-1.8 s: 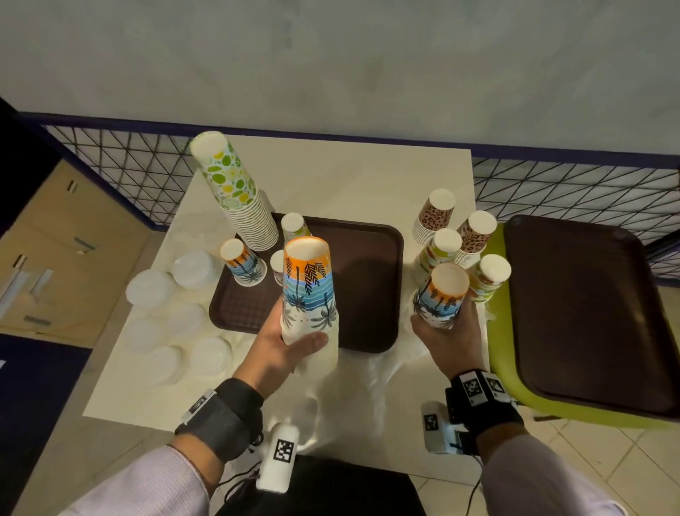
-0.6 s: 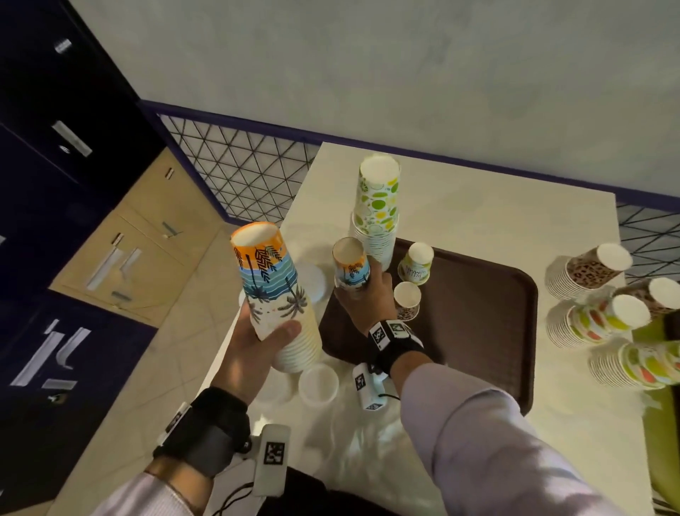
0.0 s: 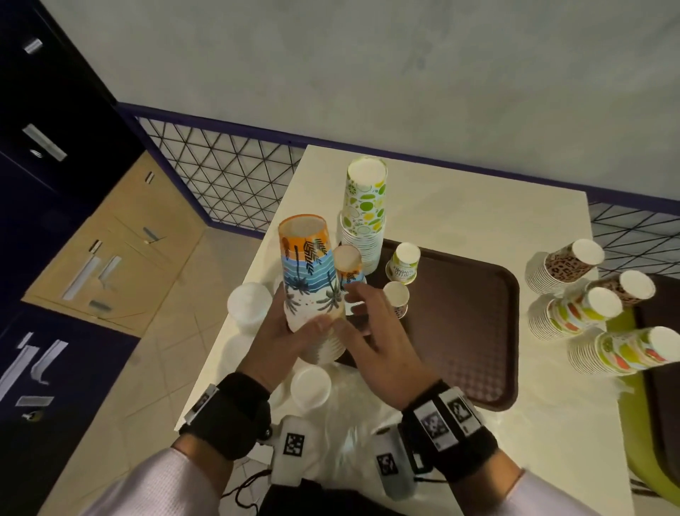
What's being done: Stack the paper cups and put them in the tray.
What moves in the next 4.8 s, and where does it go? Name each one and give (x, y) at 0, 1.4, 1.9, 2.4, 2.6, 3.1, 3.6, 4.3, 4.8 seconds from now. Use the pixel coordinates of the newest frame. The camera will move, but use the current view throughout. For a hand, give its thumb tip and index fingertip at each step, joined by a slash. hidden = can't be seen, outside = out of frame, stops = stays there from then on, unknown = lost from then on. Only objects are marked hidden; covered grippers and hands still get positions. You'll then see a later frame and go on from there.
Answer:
tall stack of palm-print cups: (312, 282) (334, 260) stops
stack of fruit-print summer cups: (574, 311) (574, 311) (574, 311) (574, 311) (574, 312) (569, 311) (568, 328) (581, 316) (581, 315)
stack of fruit-print summer cups: (623, 351) (623, 351) (623, 351) (623, 351) (613, 349) (605, 350) (607, 362) (635, 367) (660, 352)
left hand: (327, 319)/(312, 279) (409, 400)/(400, 388) (538, 390)/(537, 354) (592, 351)/(553, 300) (602, 341)/(554, 293) (590, 340)/(570, 311) (580, 355)/(563, 313) (590, 348)/(581, 311) (617, 357)/(588, 319)
right hand: (339, 322)/(344, 289) (363, 291)/(388, 245) (642, 383)/outside (611, 374)/(655, 349) (600, 361)/(638, 338) (592, 356)/(628, 335) (588, 368)/(623, 342) (607, 374)/(653, 347) (616, 372)/(635, 343)

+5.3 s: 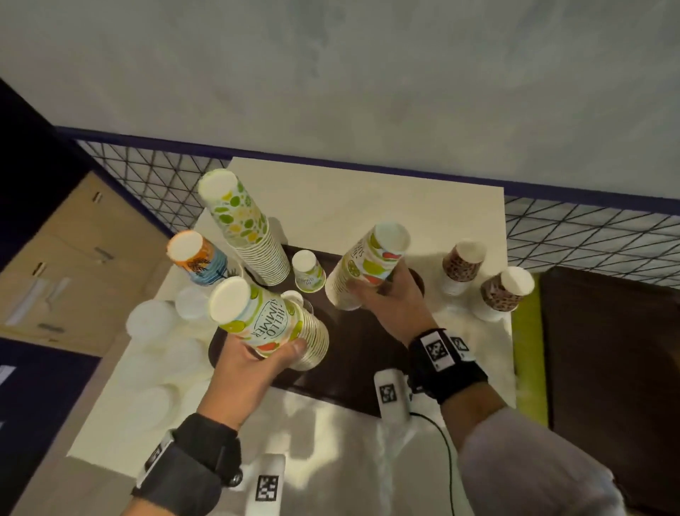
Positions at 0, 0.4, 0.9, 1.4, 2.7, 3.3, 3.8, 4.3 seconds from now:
stack of fruit-print summer cups: (269, 321) (221, 322) (217, 314) (255, 300) (297, 238) stops
stack of fruit-print summer cups: (367, 265) (298, 228) (302, 256) (270, 254) hidden hidden hidden hidden
left hand: (301, 351)/(288, 307) (256, 344)/(240, 303) (240, 339)/(230, 299) (275, 323)/(257, 278) (267, 362)/(254, 319) (389, 326)/(365, 269) (469, 284)/(442, 239) (480, 281)/(464, 246)
right hand: (349, 287)/(365, 257) (280, 249)/(302, 215) (285, 278)/(310, 248) (280, 314)/(284, 282) (284, 260)/(308, 230) (443, 312)/(452, 300) (490, 308)/(524, 283) (481, 294)/(509, 274)

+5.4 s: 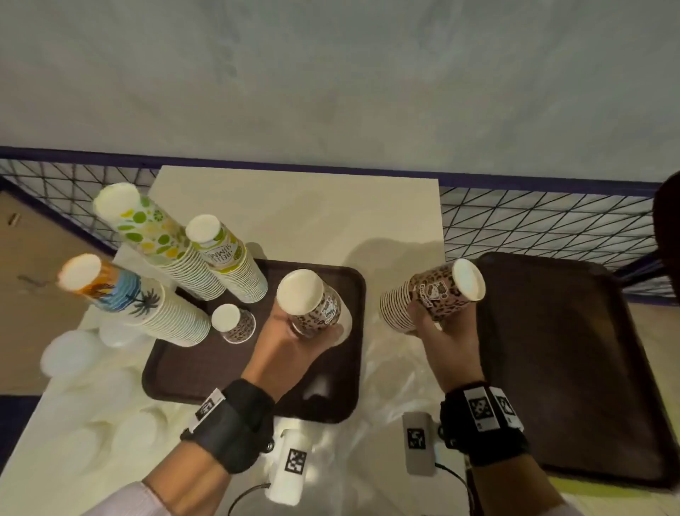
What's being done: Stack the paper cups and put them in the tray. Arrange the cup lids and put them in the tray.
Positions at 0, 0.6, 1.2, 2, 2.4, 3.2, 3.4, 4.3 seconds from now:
stack of leopard-print cups: (314, 306) (157, 381) (123, 388) (158, 378) (177, 373) (196, 295) (203, 307) (205, 308)
stack of leopard-print cups: (433, 295) (228, 298) (217, 314) (147, 330) (147, 330) (147, 330) hidden hidden
left hand: (338, 332)/(319, 293) (180, 407)/(155, 358) (149, 411)/(118, 367) (178, 406)/(155, 351) (182, 430)/(160, 354) (127, 425)/(114, 389) (107, 437)/(95, 407) (72, 457)/(52, 467)
right hand: (410, 310)/(437, 279) (203, 324)/(232, 280) (199, 334)/(225, 292) (147, 412)/(167, 353) (153, 413)/(160, 350) (171, 317)/(197, 272) (183, 329)/(206, 283) (101, 459)/(130, 404)

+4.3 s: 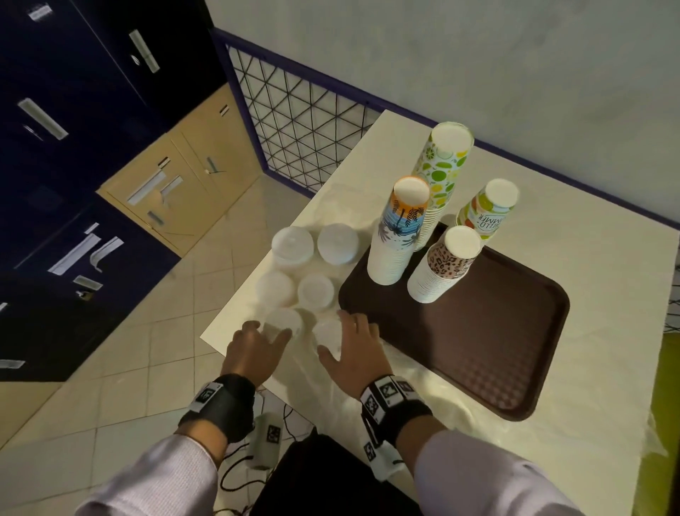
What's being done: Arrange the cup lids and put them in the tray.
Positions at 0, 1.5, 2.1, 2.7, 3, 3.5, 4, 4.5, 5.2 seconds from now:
stack of white cup lids: (283, 326) (285, 334) (281, 333) (407, 320) (416, 325) (415, 326) (409, 327) stops
stack of white cup lids: (328, 335) (319, 345) (352, 333) (467, 352) (484, 363) (476, 349) (437, 323) (419, 322) (415, 319)
left hand: (290, 329)/(258, 327) (299, 342)/(269, 337) (294, 334)/(278, 321) (421, 327)/(398, 303) (426, 331)/(406, 306) (414, 319)/(400, 304) (412, 303)/(401, 297) (408, 319)/(405, 320) (406, 311)/(411, 299)
right hand: (320, 345)/(341, 311) (309, 362)/(331, 325) (350, 327)/(357, 313) (472, 340)/(473, 330) (489, 351)/(491, 346) (482, 344)/(480, 334) (440, 324)/(436, 303) (425, 324)/(424, 308) (398, 343)/(422, 299)

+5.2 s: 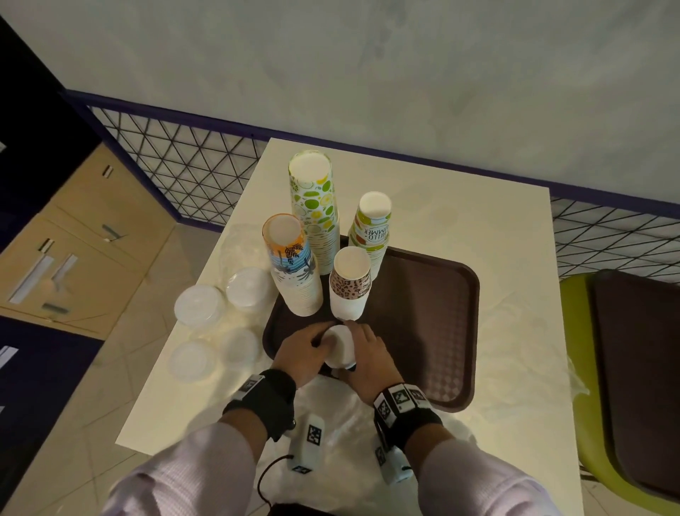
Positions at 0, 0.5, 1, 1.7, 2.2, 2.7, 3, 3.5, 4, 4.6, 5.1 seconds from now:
stack of translucent cup lids: (192, 360) (192, 360) (192, 360) (192, 360) (192, 360) (192, 360) (190, 359) (201, 354) (206, 352) (189, 374) (251, 366)
stack of translucent cup lids: (240, 347) (240, 347) (240, 347) (240, 347) (240, 347) (240, 347) (233, 350) (230, 352) (228, 351) (220, 373) (327, 377)
left hand: (332, 338)/(336, 323) (346, 353)/(335, 326) (346, 351)/(332, 327) (335, 346)/(336, 333) (321, 331)/(304, 321) (209, 365)/(158, 347) (216, 374)/(158, 357) (220, 370)/(175, 349) (225, 367)/(181, 345) (212, 386)/(172, 366) (281, 377)/(252, 349)
right hand: (332, 373)/(346, 320) (335, 376)/(343, 324) (334, 372)/(345, 323) (350, 336)/(348, 333) (381, 334)/(379, 326) (274, 368)/(274, 343) (228, 376)/(235, 326) (230, 374)/(225, 328) (237, 377)/(227, 339) (220, 401)/(219, 346) (319, 408)/(326, 344)

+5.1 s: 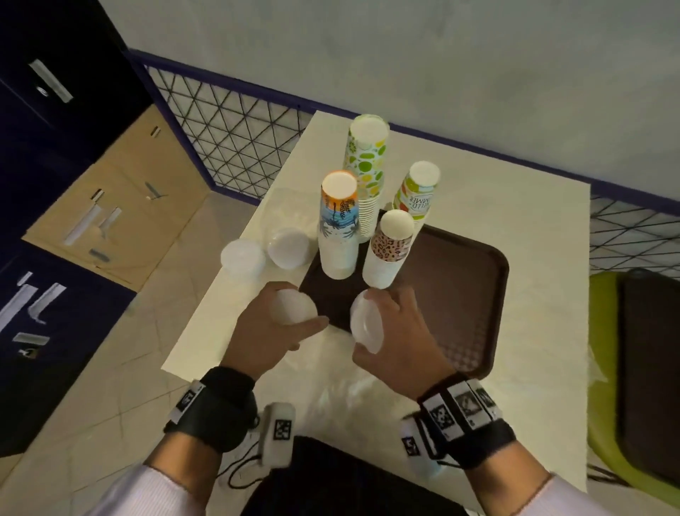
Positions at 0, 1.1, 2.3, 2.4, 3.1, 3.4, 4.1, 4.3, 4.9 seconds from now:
stack of translucent cup lids: (294, 309) (353, 325) (422, 339) (426, 339) (424, 321) stops
stack of translucent cup lids: (367, 321) (414, 324) (460, 325) stops
left hand: (324, 319)/(298, 292) (358, 306)/(351, 301) (415, 313)/(419, 313) (420, 319)/(425, 319) (404, 335)/(408, 334) (413, 325)/(414, 335) (419, 321)/(420, 332) (415, 323)/(419, 332) (413, 322)/(415, 343)
right hand: (355, 349)/(366, 295) (395, 340)/(420, 304) (424, 329)/(421, 320) (430, 330)/(429, 319) (430, 308)/(423, 301) (424, 310)/(414, 302) stops

